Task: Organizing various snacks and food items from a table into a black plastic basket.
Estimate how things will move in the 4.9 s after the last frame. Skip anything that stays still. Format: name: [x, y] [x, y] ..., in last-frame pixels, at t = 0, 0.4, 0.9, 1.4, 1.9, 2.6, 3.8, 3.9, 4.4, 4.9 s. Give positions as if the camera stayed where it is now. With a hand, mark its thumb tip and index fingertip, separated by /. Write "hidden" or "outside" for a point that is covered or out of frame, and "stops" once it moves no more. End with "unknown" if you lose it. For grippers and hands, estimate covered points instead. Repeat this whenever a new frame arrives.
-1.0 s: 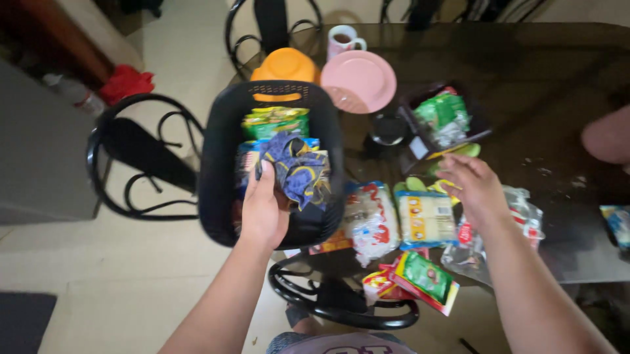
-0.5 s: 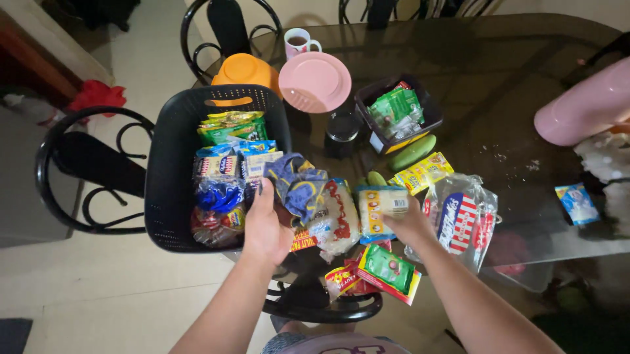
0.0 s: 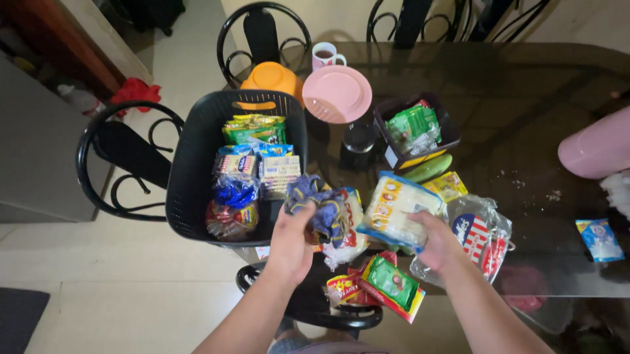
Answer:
blue cloth with yellow trim: [318, 206] [405, 201] [389, 210] [356, 185] [328, 174] [373, 225] [356, 176] [359, 193] stops
blue-edged vermicelli noodle packet: [400, 211] [380, 186] [386, 187] [317, 201] [339, 234] [398, 236] [368, 227] [378, 224] [375, 210] [379, 207]
left hand: [306, 204]/[313, 190] [397, 244]/[403, 206] [390, 251]/[387, 214] [373, 225]/[369, 194] [332, 186]/[332, 183] [371, 269]/[376, 219] [354, 214]/[350, 168] [359, 245]/[364, 191] [356, 228]/[357, 186] [352, 233]/[350, 198]
right hand: [410, 215]/[402, 209] [436, 195]/[382, 187] [431, 198]/[396, 187] [390, 195]/[353, 188] [375, 212]/[338, 203] [396, 197]/[357, 183] [403, 195]/[351, 182] [393, 201]/[351, 189] [414, 189]/[369, 176] [421, 188]/[371, 171]

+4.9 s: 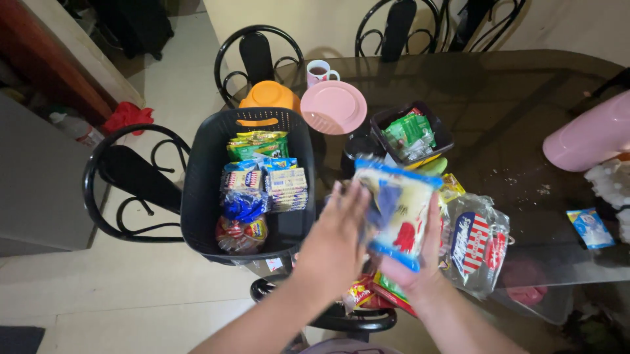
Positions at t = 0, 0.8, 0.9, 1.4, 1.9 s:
blue cloth with yellow trim: [379, 202] [311, 178] [305, 179] [334, 188] [288, 197]
blue-edged vermicelli noodle packet: [397, 213] [360, 210] [354, 210] [346, 239] [346, 202]
left hand: [373, 240]/[369, 206] [317, 194]/[325, 192] [312, 192]/[329, 200] [332, 224]/[361, 224] [275, 195]/[300, 191]
right hand: [436, 193]/[385, 179] [403, 194]/[363, 187] [398, 194]/[365, 189] [363, 222]/[363, 198] [356, 189]/[360, 175]

